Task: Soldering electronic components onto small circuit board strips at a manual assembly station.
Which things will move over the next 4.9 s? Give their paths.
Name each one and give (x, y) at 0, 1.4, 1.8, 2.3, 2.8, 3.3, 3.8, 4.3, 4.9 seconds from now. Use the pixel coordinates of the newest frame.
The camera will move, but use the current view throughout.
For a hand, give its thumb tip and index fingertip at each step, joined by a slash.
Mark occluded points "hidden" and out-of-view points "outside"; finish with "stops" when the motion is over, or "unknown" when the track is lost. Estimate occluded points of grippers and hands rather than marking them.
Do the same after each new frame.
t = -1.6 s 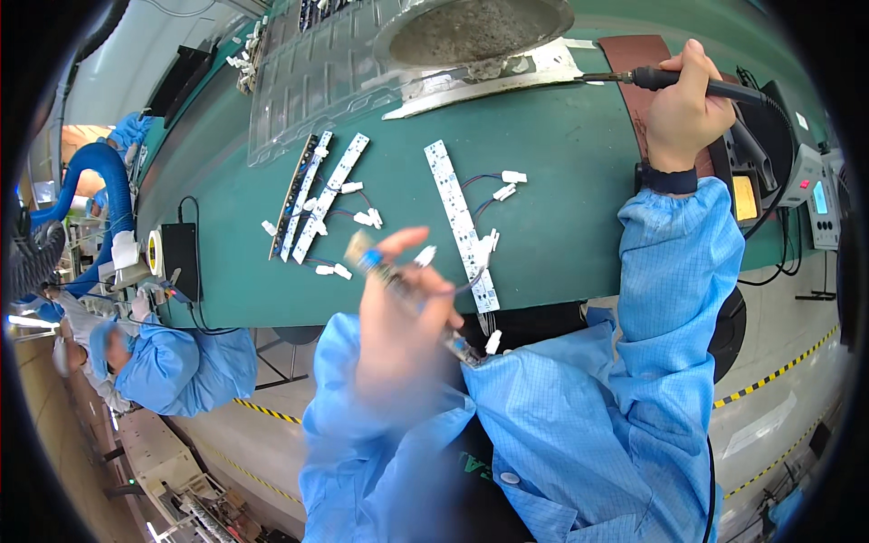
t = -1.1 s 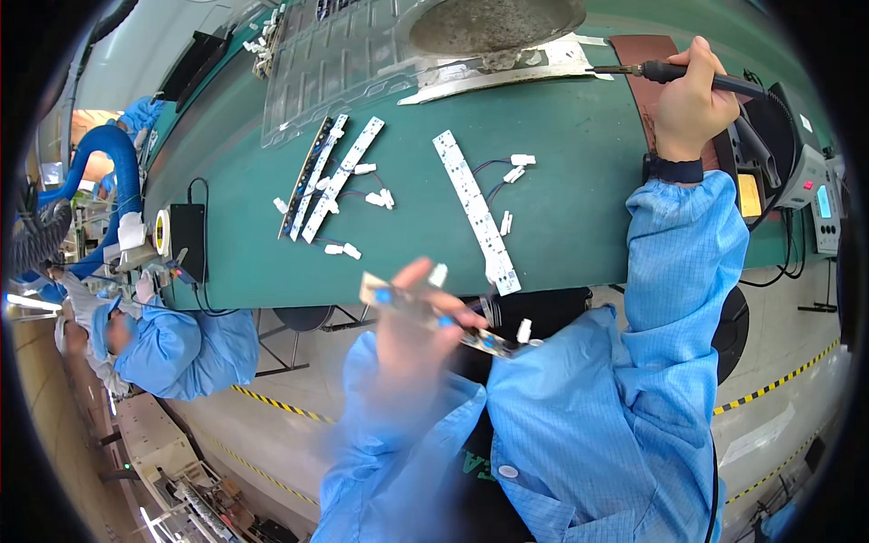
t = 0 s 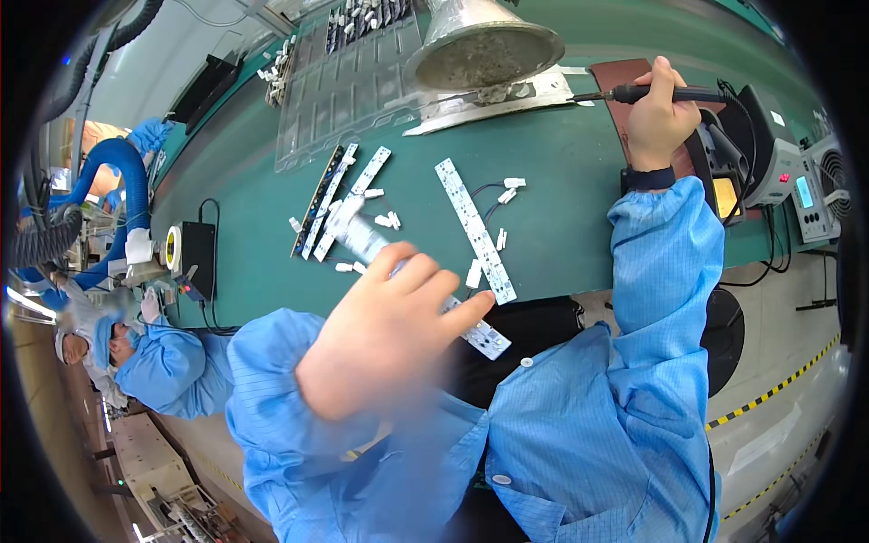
black soldering iron: (654, 94) (651, 97) (660, 109) (684, 130) (704, 134) (702, 132) (697, 129) (681, 109) (659, 104)
white circuit board strip with wires: (424, 288) (452, 235) stops
large bundle of wired circuit board strips: (278, 72) (278, 72) (278, 72) (272, 75) (283, 68) (278, 74) (255, 90) (240, 231) (250, 246)
left hand: (439, 322)/(484, 298) (441, 265)/(471, 248) (376, 229)/(405, 190) (284, 85)/(265, 87) (286, 87)/(273, 82) (284, 91)/(264, 83) (262, 107)/(246, 102) (255, 265)/(227, 247) (325, 244)/(293, 199)
right hand: (659, 60)/(637, 80) (657, 65)/(642, 84) (668, 81)/(654, 97) (703, 104)/(690, 122) (718, 107)/(705, 127) (715, 105)/(702, 126) (710, 98)/(698, 117) (695, 84)/(683, 98) (671, 73)/(656, 88)

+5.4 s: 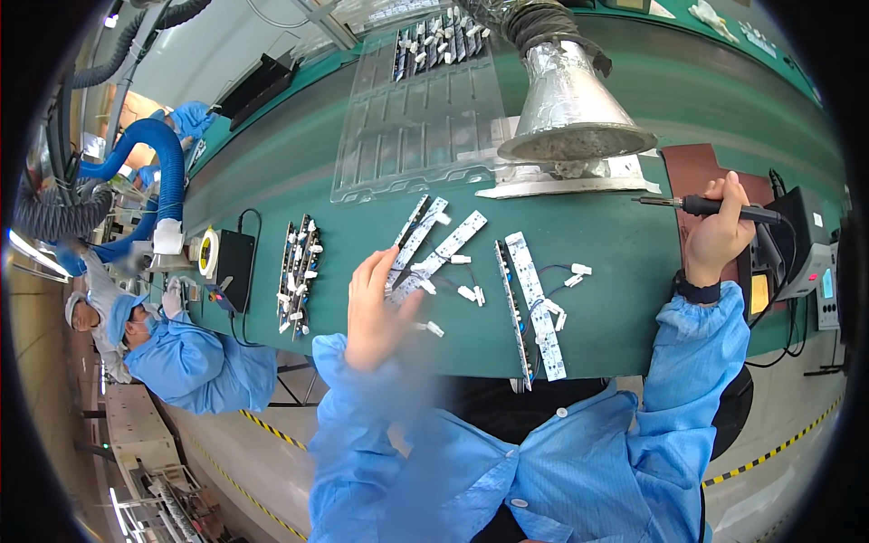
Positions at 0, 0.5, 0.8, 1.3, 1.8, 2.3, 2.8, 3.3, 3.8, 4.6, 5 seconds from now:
black soldering iron: (714, 206) (708, 203) (712, 203) (711, 209) (727, 218) (746, 238) (746, 236) (746, 236) (746, 235) (709, 202) (711, 207)
white circuit board strip with wires: (515, 312) (515, 312) (515, 312) (515, 312) (515, 312) (515, 312) (515, 312) (515, 312) (515, 312) (515, 311) (473, 281)
bunch of three circuit board strips: (421, 248) (417, 247) (427, 253) (427, 255) (361, 228) (368, 53) (384, 58) stops
left hand: (414, 295)/(394, 249) (394, 277)/(383, 256) (406, 284)/(396, 260) (415, 301)/(410, 278) (353, 267)/(347, 254) (375, 60)/(360, 66) (375, 72)/(369, 72) (379, 74)/(381, 71) (385, 70)/(383, 69) (543, 307)/(509, 264) (474, 292)/(450, 243)
right hand: (731, 176)/(713, 193) (728, 173)/(711, 190) (728, 173)/(711, 190) (727, 178)/(710, 199) (745, 190)/(732, 210) (767, 209)/(750, 235) (767, 210)/(752, 235) (765, 207)/(749, 234) (764, 203)/(749, 228) (724, 172)/(704, 190) (727, 173)/(706, 195)

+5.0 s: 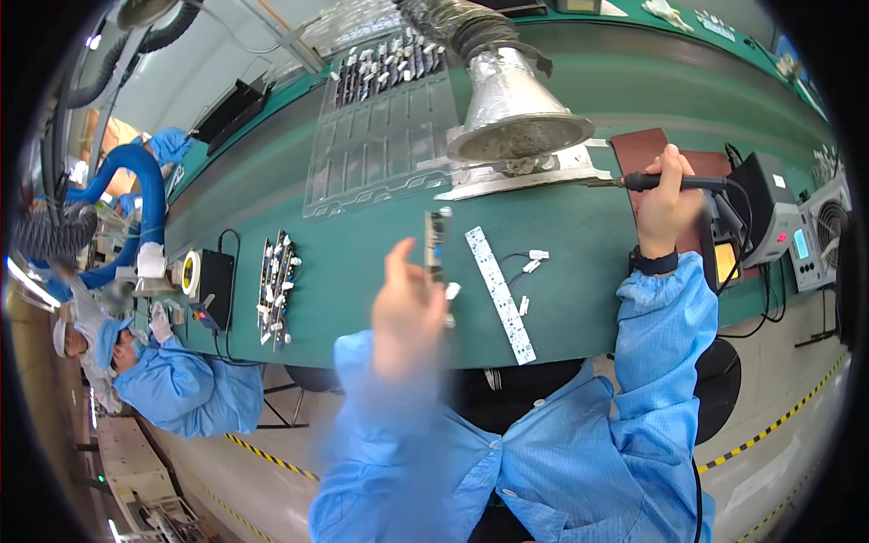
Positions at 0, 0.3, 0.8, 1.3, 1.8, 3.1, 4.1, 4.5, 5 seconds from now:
black soldering iron: (659, 182) (660, 182) (654, 180) (701, 195) (688, 325) (646, 338) (682, 314) (706, 271) (697, 250)
white circuit board strip with wires: (434, 278) (409, 282) (415, 311) (490, 290) (575, 383) (558, 396) (556, 373) (538, 304) (502, 220)
left hand: (436, 288)/(410, 244) (407, 298)/(413, 271) (398, 338)/(392, 313) (449, 328)/(442, 293) (532, 403)/(539, 376) (553, 413)/(573, 374) (505, 379)/(518, 351) (513, 323)/(531, 291) (475, 251)/(484, 222)
right hand: (670, 147)/(652, 171) (671, 148)/(653, 171) (668, 147)/(652, 170) (727, 171)/(693, 180) (714, 341)/(694, 304) (673, 342)/(647, 318) (709, 326)/(689, 297) (725, 281)/(703, 251) (726, 230)/(691, 236)

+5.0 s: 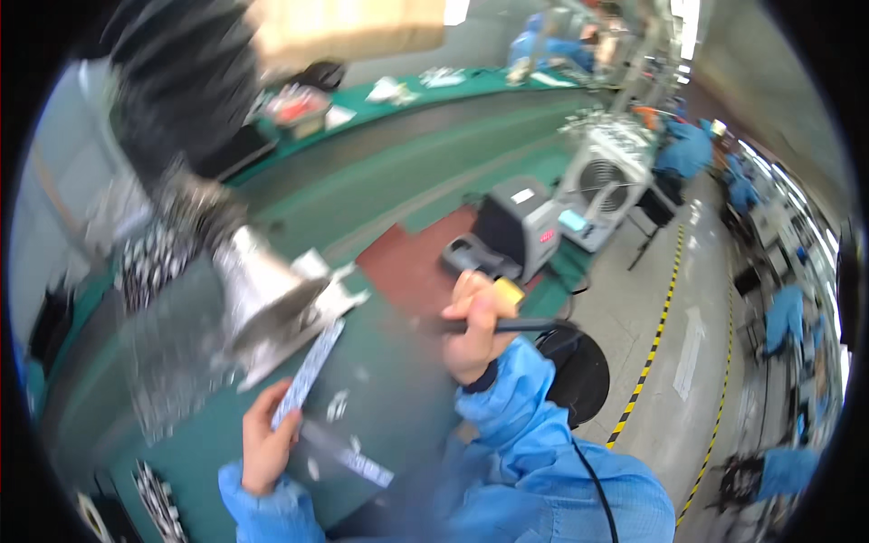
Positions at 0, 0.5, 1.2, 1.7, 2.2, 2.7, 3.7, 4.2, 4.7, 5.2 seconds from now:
black soldering iron: (464, 326) (355, 387) (342, 388) (342, 388) (345, 387) (343, 387) (370, 343) (368, 344) (390, 326) (387, 320)
left hand: (298, 413)/(293, 384) (299, 401)/(292, 375) (300, 404)/(293, 375) (300, 402)/(294, 374) (301, 403)/(295, 374) (301, 403)/(294, 375) (299, 405)/(292, 379) (300, 405)/(292, 379) (294, 408)/(286, 381) (281, 411)/(276, 387)
right hand: (480, 298)/(455, 316) (353, 372)/(363, 377) (338, 376)/(348, 378) (336, 376)/(346, 378) (340, 374)/(350, 376) (337, 375)/(348, 376) (364, 317)/(375, 337) (362, 317)/(374, 337) (389, 295)/(392, 320) (380, 288)/(387, 314)

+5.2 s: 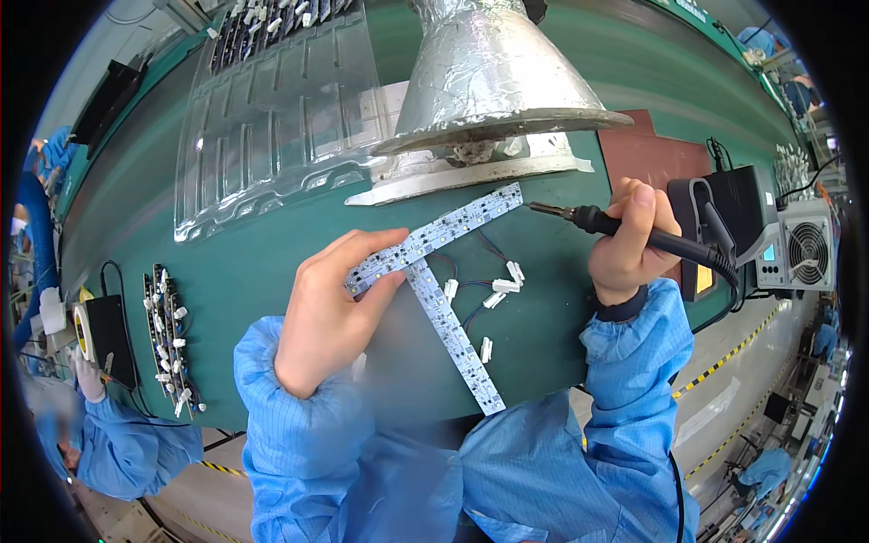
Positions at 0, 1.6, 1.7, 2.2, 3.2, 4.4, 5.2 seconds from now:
black soldering iron: (621, 228) (668, 216) (671, 222) (672, 228) (660, 211) (654, 203) (652, 200)
white circuit board strip with wires: (433, 235) (390, 264) (236, 266) (188, 61) hidden hidden hidden
white circuit board strip with wires: (454, 334) (454, 334) (454, 334) (454, 334) (454, 334) (463, 311) (464, 290)
left hand: (393, 274)/(401, 235) (333, 322)/(326, 272) (214, 334)/(196, 290) (178, 75)/(180, 82) (198, 27)/(211, 13) (405, 337)/(409, 297) (415, 328)/(398, 280)
right hand: (642, 186)/(619, 218) (693, 186)/(676, 193) (696, 189)/(678, 214) (694, 199)/(678, 222) (677, 177)/(663, 190) (681, 166)/(656, 194) (680, 164)/(654, 190)

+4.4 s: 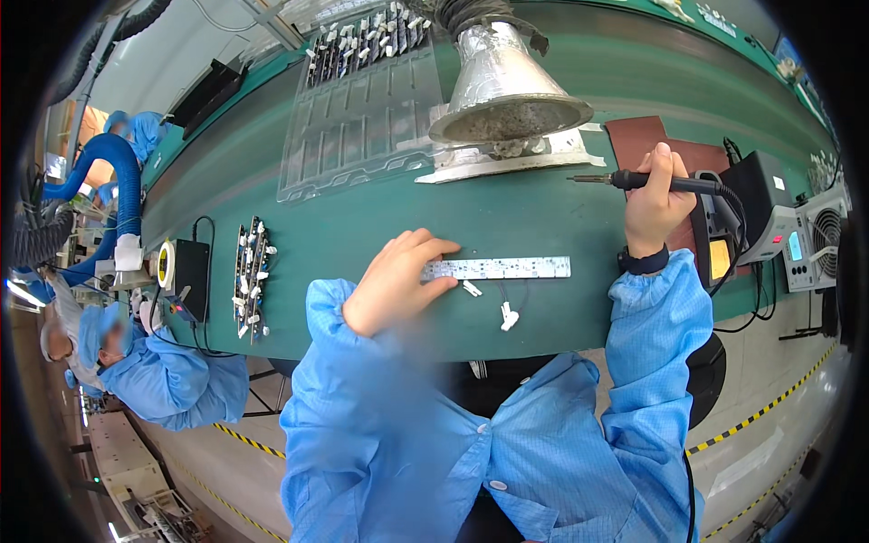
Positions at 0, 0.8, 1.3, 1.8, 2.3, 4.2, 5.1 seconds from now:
black soldering iron: (646, 181) (647, 180) (650, 179) (649, 179) (644, 200) (533, 257) (590, 229)
white circuit board strip with wires: (496, 269) (497, 250) (500, 244) (497, 245) (494, 243) (508, 226) (506, 224)
left hand: (448, 283)/(454, 251) (456, 273)/(447, 238) (487, 259)/(487, 240) (485, 265)/(485, 240) (449, 274)/(454, 246) (477, 253)/(483, 227) (472, 254)/(481, 230)
right hand: (664, 147)/(648, 174) (664, 146)/(647, 172) (665, 145)/(648, 171) (665, 146)/(649, 172) (664, 163)/(648, 192) (535, 245)/(544, 253) (600, 199)/(597, 220)

